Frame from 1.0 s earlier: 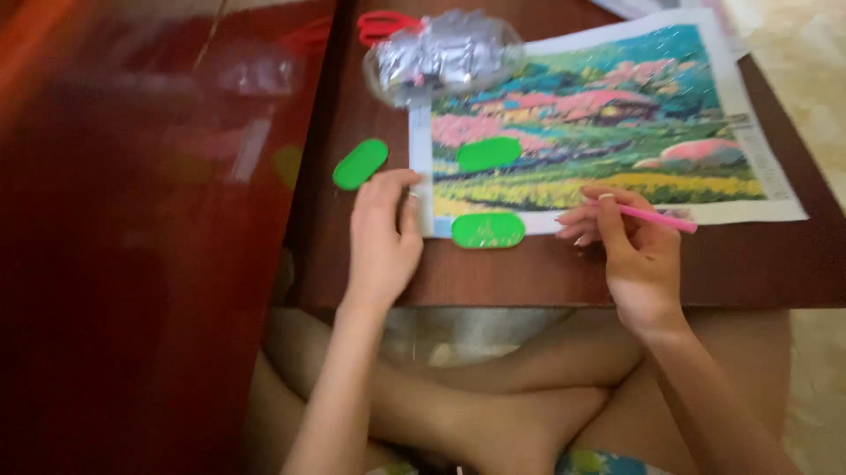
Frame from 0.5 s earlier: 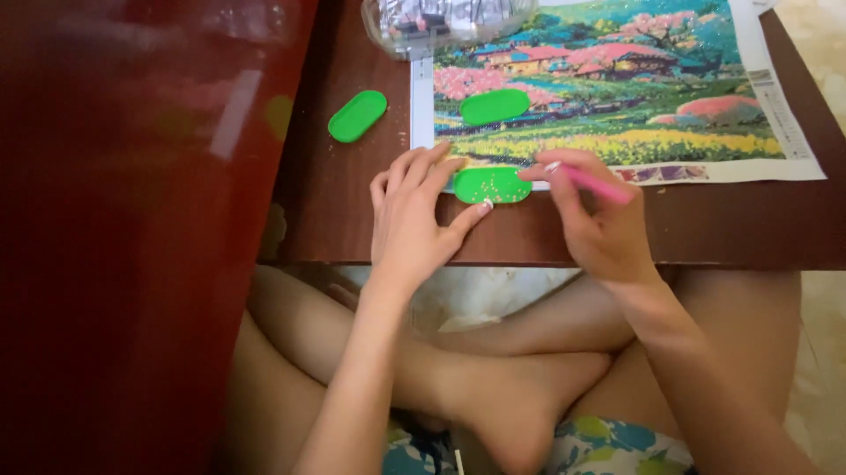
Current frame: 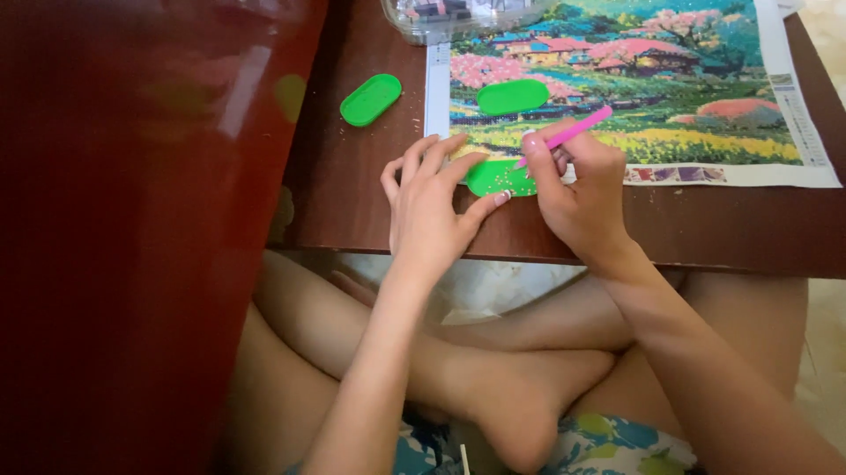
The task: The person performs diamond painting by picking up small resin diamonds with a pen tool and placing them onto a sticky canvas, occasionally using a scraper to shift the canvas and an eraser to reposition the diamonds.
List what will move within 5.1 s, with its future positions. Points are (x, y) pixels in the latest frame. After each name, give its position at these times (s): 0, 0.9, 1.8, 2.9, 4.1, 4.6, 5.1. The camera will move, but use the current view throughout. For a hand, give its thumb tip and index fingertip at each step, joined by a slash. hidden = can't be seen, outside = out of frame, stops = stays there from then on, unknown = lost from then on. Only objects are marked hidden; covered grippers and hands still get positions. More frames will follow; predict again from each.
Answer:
pink diamond painting pen: (564, 136) (563, 133) (541, 111) (574, 115) (567, 110) (538, 110) (532, 111)
right hand: (531, 136)/(526, 153) (530, 132)/(530, 153) (510, 111)/(510, 125) (535, 110)/(530, 134) (529, 109)/(525, 129) (510, 115)/(511, 134) (502, 114)/(503, 135)

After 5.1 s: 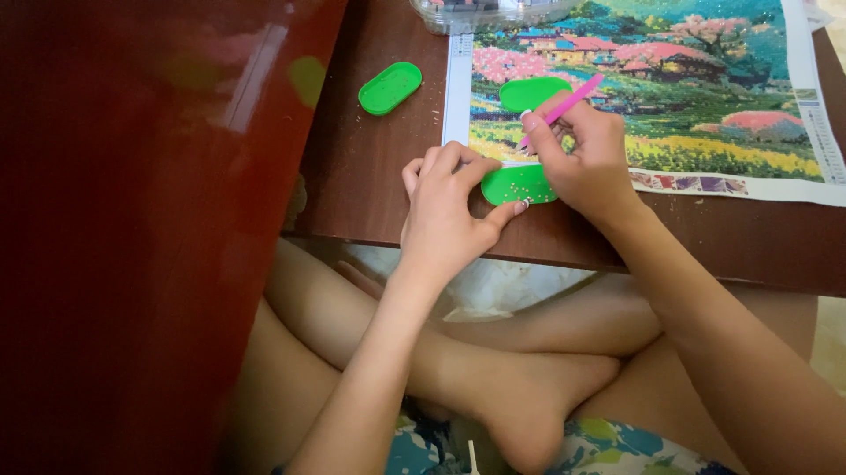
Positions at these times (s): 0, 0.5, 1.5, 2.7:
pink diamond painting pen: (560, 111) (563, 109) (564, 108) (646, 125)
left hand: (522, 214)/(500, 173) (522, 214)/(500, 172) (525, 214)/(500, 174) (540, 210)/(509, 153)
right hand: (530, 113)/(529, 134) (533, 113)/(531, 132) (533, 114)/(531, 135) (608, 123)/(599, 121)

